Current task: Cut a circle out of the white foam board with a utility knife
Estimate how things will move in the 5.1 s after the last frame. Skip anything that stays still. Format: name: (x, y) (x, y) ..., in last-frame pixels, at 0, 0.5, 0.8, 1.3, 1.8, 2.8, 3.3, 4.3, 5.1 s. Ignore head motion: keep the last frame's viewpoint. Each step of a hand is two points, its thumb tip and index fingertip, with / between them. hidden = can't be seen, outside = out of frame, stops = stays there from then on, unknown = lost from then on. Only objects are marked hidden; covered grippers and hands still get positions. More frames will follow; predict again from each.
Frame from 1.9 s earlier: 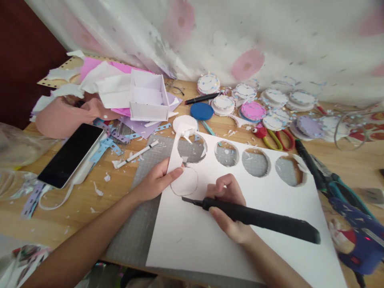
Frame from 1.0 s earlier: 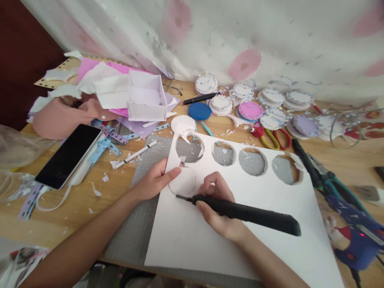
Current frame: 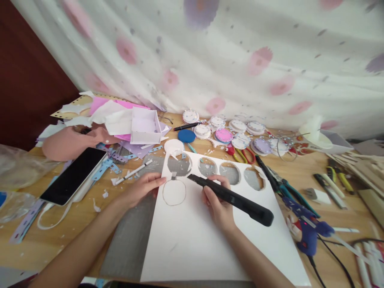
black utility knife: (231, 198) (233, 196) (234, 195) (230, 196) (230, 193) (224, 193) (220, 191) (218, 193) (232, 191)
left hand: (168, 179)/(167, 187) (165, 201)/(170, 189) (167, 200)/(170, 191) (188, 199)/(185, 185) (185, 194)/(182, 184) (182, 189)/(175, 185) (176, 181)/(176, 184) (175, 182)/(176, 186) (183, 203)/(181, 183)
right hand: (207, 186)/(211, 181) (209, 185)/(211, 179) (210, 186)/(213, 180) (207, 184)/(214, 183) (207, 182)/(212, 181) (204, 185)/(203, 182) (199, 189)/(197, 186) (198, 193)/(201, 192) (216, 183)/(215, 182)

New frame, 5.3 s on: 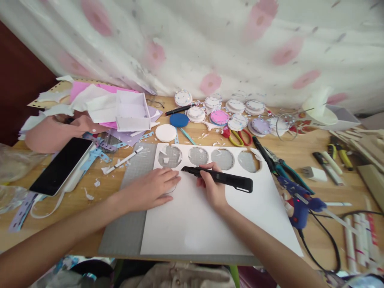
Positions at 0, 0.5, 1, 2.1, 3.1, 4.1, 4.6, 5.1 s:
black utility knife: (218, 178) (222, 174) (227, 175) (210, 187) (209, 188) (221, 184) (221, 181) (227, 175)
left hand: (173, 197)/(185, 182) (178, 188)/(178, 184) (177, 179)/(177, 183) (173, 179)/(176, 182) (173, 178)/(176, 181) (175, 185)/(177, 172) (157, 168)/(154, 158) (155, 179)/(158, 168)
right hand: (202, 170)/(203, 169) (205, 167)/(206, 166) (208, 167)/(212, 165) (185, 185)/(194, 186) (187, 190)/(196, 190) (201, 180)/(209, 182) (204, 174)/(210, 169) (211, 168)/(216, 163)

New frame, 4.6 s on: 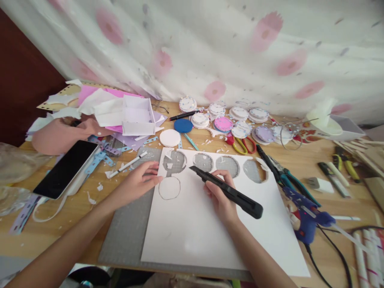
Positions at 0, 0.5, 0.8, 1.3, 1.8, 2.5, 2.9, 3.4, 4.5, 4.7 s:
black utility knife: (226, 190) (233, 184) (227, 184) (251, 185) (261, 185) (252, 175) (201, 167) (178, 160) (182, 166) (177, 157)
left hand: (162, 174)/(158, 163) (159, 185)/(162, 174) (162, 181)/(165, 175) (185, 218)/(185, 188) (177, 218)/(180, 186) (198, 232)/(187, 194) (200, 234)/(187, 193) (198, 233)/(186, 193) stops
right hand: (209, 182)/(214, 177) (216, 176)/(221, 171) (209, 176)/(216, 170) (251, 180)/(245, 170) (299, 198)/(263, 174) (259, 192)/(247, 182) (207, 178)/(201, 171) (173, 165)/(184, 159) (181, 168)/(188, 163) (178, 158)/(176, 157)

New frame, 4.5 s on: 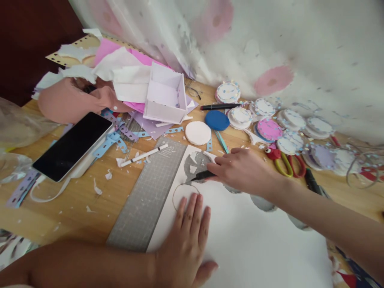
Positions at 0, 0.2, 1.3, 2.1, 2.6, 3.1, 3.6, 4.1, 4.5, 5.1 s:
black utility knife: (210, 174) (210, 163) (208, 161) (229, 168) (262, 243) outside (282, 269) (203, 258) (196, 251) (194, 254)
left hand: (217, 264)/(211, 210) (217, 263)/(210, 210) (217, 263)/(210, 211) (218, 263)/(211, 210) (176, 227)/(189, 178) (193, 210)/(189, 175) (183, 216)/(194, 170) (178, 211)/(191, 169) (179, 210)/(190, 169) (179, 208)/(191, 170)
right hand: (210, 177)/(219, 172) (211, 166)/(207, 163) (185, 177)/(198, 173) (215, 171)/(218, 171) (256, 236)/(253, 202) (328, 279)/(259, 235) (241, 232)/(260, 208) (189, 228)/(187, 211) (186, 222)/(182, 207) (184, 222)/(179, 209)

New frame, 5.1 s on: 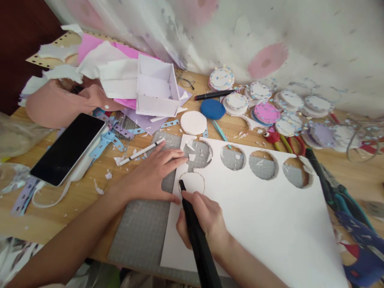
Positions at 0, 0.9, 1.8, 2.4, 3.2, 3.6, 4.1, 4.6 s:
black utility knife: (199, 240) (216, 244) (276, 215) (264, 208) (257, 202) (261, 199) (263, 203) (265, 220)
left hand: (181, 199)/(189, 161) (180, 203)/(190, 161) (197, 207)/(192, 163) (200, 191)/(195, 172) (199, 201)/(193, 173) (201, 198)/(192, 171) (195, 193)/(191, 170) (187, 212)/(191, 164)
right hand: (187, 212)/(180, 200) (194, 216)/(190, 202) (247, 188)/(245, 180) (237, 200)/(233, 191) (231, 200)/(224, 191) (232, 199)/(225, 190) (235, 206)/(228, 198) (234, 214)/(231, 200)

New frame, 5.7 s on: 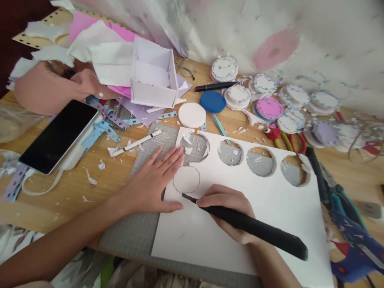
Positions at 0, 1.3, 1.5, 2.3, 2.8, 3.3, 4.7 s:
black utility knife: (245, 223) (246, 212) (245, 211) (245, 210) (251, 225) (231, 239) (241, 236)
right hand: (211, 213)/(198, 209) (204, 209)/(207, 200) (204, 207)/(207, 201) (204, 202)/(212, 203) (202, 203)/(202, 195) (193, 209)/(190, 204) (199, 201)/(201, 199)

